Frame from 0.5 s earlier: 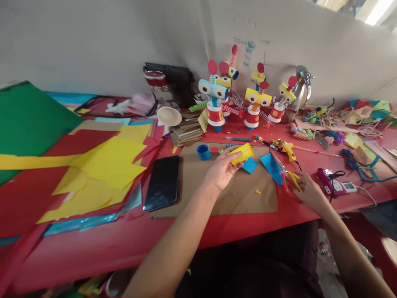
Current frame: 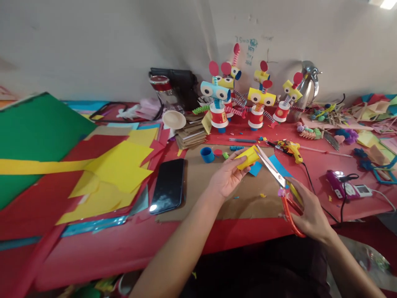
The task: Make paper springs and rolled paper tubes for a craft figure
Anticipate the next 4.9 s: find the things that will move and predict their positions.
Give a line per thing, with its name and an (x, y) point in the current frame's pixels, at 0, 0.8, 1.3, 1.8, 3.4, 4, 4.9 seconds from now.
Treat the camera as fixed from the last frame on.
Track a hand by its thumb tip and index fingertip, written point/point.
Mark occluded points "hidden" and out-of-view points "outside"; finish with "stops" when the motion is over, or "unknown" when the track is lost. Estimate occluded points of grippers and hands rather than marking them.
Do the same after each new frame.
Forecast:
yellow paper tube: (247, 157) (247, 158) (247, 157) (244, 156) (242, 160) (243, 161) (247, 169)
scissors with red and yellow handles: (284, 185) (282, 186) (286, 182) (291, 176) (290, 182) (288, 192) (288, 193)
left hand: (248, 157)/(245, 147) (247, 158)/(243, 144) (248, 158)/(243, 144) (251, 160)/(242, 151) (249, 160)/(242, 150) (250, 166)/(250, 154) (253, 176)/(262, 164)
right hand: (281, 208)/(282, 180) (287, 202)/(281, 179) (290, 196)/(286, 179) (290, 187)/(291, 174) (291, 194)/(287, 180) (289, 212)/(286, 188) (292, 207)/(283, 187)

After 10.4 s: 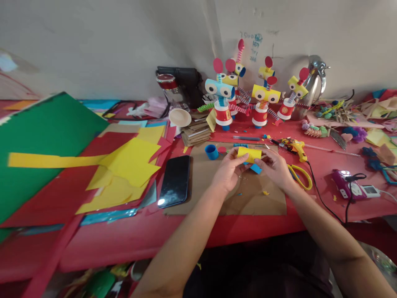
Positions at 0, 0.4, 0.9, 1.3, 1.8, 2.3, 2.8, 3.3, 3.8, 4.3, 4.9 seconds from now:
yellow paper tube: (249, 155) (247, 156) (247, 153) (241, 151) (242, 154) (244, 156) (243, 154) (242, 152) (241, 151) (243, 153) (244, 156)
yellow hot glue gun: (296, 147) (297, 147) (309, 132) (282, 145) (272, 151) (271, 154) (272, 154) (274, 152) (276, 151) (273, 153) (270, 154)
right hand: (253, 160)/(251, 153) (294, 151)/(297, 149) (298, 148)/(303, 146) (275, 149)/(275, 152) (269, 160)/(269, 156) (268, 164)/(270, 161) (267, 164)/(270, 161) (271, 162)/(274, 162) (274, 161)/(277, 159) (271, 163)/(273, 162) (269, 164)/(270, 163)

